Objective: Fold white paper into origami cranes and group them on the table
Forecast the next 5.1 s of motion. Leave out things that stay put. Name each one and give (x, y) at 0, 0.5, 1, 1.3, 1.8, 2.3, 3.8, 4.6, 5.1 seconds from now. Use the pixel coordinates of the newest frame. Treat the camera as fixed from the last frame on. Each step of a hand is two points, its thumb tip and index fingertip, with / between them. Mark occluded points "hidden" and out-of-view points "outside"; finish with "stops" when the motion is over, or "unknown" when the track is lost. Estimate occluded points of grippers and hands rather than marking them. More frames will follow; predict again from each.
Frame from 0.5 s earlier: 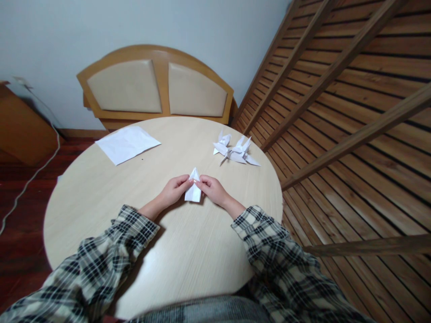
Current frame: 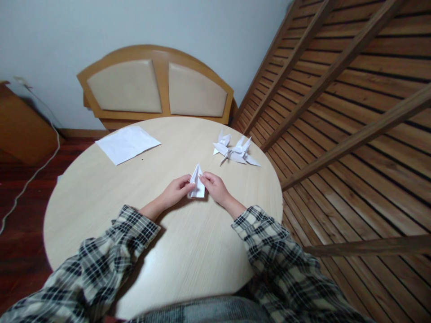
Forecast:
white folded paper crane: (197, 183) (198, 181) (197, 179) (197, 179) (194, 173) (194, 170) (195, 177) stops
left hand: (197, 185)/(193, 189) (197, 186)/(194, 187) (197, 185)/(196, 184) (197, 185)/(197, 182) (194, 179)/(194, 176) (195, 182)/(194, 178) (195, 181)/(197, 180) stops
right hand: (198, 177)/(202, 185) (199, 175)/(200, 178) (199, 177)/(198, 162) (200, 178)/(198, 171) (197, 180)/(196, 175) (197, 182)/(194, 179) (201, 180)/(193, 180) (196, 177)/(201, 180) (196, 178)/(202, 185)

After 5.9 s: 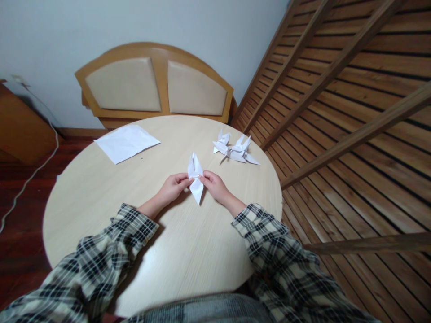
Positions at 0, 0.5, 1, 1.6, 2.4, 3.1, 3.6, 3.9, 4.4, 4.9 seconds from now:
white folded paper crane: (196, 179) (196, 177) (196, 178) (195, 177) (191, 173) (191, 172) (194, 173) (195, 176) (196, 177) (193, 174)
left hand: (196, 181)/(196, 184) (195, 177)/(190, 186) (195, 179)/(189, 188) (193, 177)/(188, 186) (189, 174)/(191, 179) (191, 176)/(191, 178) (193, 179)/(192, 183) (195, 181)/(193, 185) (195, 182)/(194, 186) (191, 179)/(194, 178)
right hand: (196, 176)/(202, 183) (198, 174)/(204, 181) (194, 179)/(198, 181) (195, 176)/(200, 182) (194, 178)/(194, 174) (196, 177)/(199, 173) (197, 174)/(199, 170) (198, 174)/(200, 170) (200, 172)/(202, 174) (201, 178)/(196, 178)

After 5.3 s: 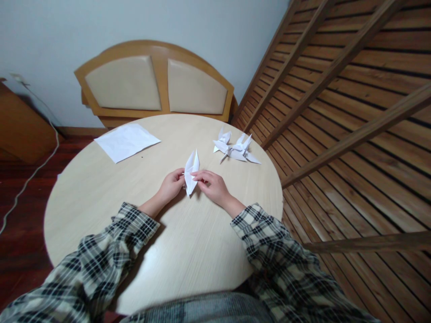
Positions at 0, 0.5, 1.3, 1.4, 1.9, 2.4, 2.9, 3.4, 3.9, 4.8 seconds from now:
white folded paper crane: (191, 174) (192, 174) (192, 173) (191, 173) (189, 170) (196, 168) (196, 171) (197, 172) (198, 173) (205, 183)
left hand: (191, 179)/(193, 175) (193, 177)/(195, 175) (188, 171)/(190, 174) (190, 172)/(189, 176) (189, 170)/(190, 172) (192, 170)/(192, 170) (196, 170)/(194, 173) (197, 169)/(193, 180) (198, 171)/(194, 181) (203, 183)/(195, 193)
right hand: (198, 182)/(192, 182) (199, 182)/(191, 182) (198, 183)/(187, 180) (198, 185)/(187, 181) (197, 180)/(188, 178) (198, 165)/(202, 174) (198, 166)/(203, 173) (199, 165)/(203, 173) (193, 169)/(195, 172) (200, 168)/(200, 170)

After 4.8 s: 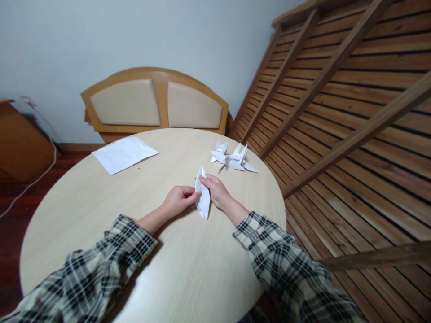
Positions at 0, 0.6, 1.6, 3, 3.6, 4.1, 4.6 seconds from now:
white folded paper crane: (203, 193) (202, 201) (204, 201) (206, 202) (205, 200) stops
left hand: (201, 193)/(192, 204) (190, 184)/(191, 183) (190, 189)/(189, 185) (191, 188)/(190, 184) (189, 186)/(190, 182) stops
right hand: (197, 177)/(197, 180) (190, 186)/(188, 188) (190, 190)/(187, 192) (191, 189)/(190, 191) (190, 187)/(193, 190) (190, 186)/(199, 192) (192, 182)/(195, 186)

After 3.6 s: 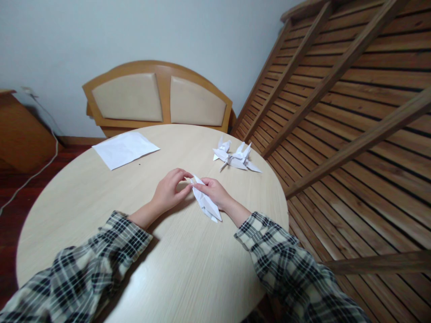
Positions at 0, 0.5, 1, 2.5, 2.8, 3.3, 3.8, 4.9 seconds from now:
white folded paper crane: (206, 199) (206, 199) (207, 197) (205, 198) (204, 198) (204, 198) (203, 200) (196, 193)
left hand: (191, 184)/(191, 180) (190, 183)/(189, 182) (190, 183)/(193, 183) (191, 181)/(190, 185) (191, 181)/(190, 183) (193, 181)/(192, 191) (193, 183)/(192, 190) (186, 175)/(184, 183)
right hand: (192, 186)/(194, 188) (191, 185)/(200, 191) (194, 180)/(196, 185) (196, 178)/(199, 183) (197, 177)/(202, 184) (196, 178)/(199, 183) (195, 179)/(198, 184) (193, 182)/(196, 189)

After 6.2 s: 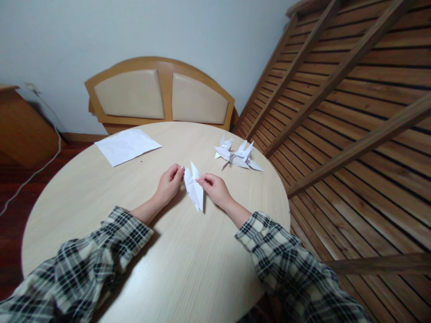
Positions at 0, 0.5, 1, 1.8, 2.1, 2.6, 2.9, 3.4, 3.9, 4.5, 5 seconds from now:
white folded paper crane: (194, 187) (194, 188) (197, 189) (196, 191) (197, 192) (197, 192) (197, 194) (197, 196) (203, 178) (200, 171) (197, 173)
left hand: (184, 169)/(183, 178) (191, 174)/(187, 181) (196, 180)/(192, 182) (199, 188)/(195, 193) (200, 190)/(192, 196) (201, 191)/(192, 197) (201, 194)/(191, 199) (202, 195)/(192, 199) (196, 180)/(192, 176) (193, 175)/(188, 182) (192, 175)/(190, 181)
right hand: (196, 180)/(198, 185) (195, 180)/(198, 186) (198, 177)/(201, 186) (198, 177)/(202, 183) (198, 175)/(202, 181) (199, 173)/(205, 181) (203, 170)/(206, 179) (206, 168)/(205, 178) (219, 160)/(215, 168) (219, 160)/(211, 165) (199, 173)/(196, 175)

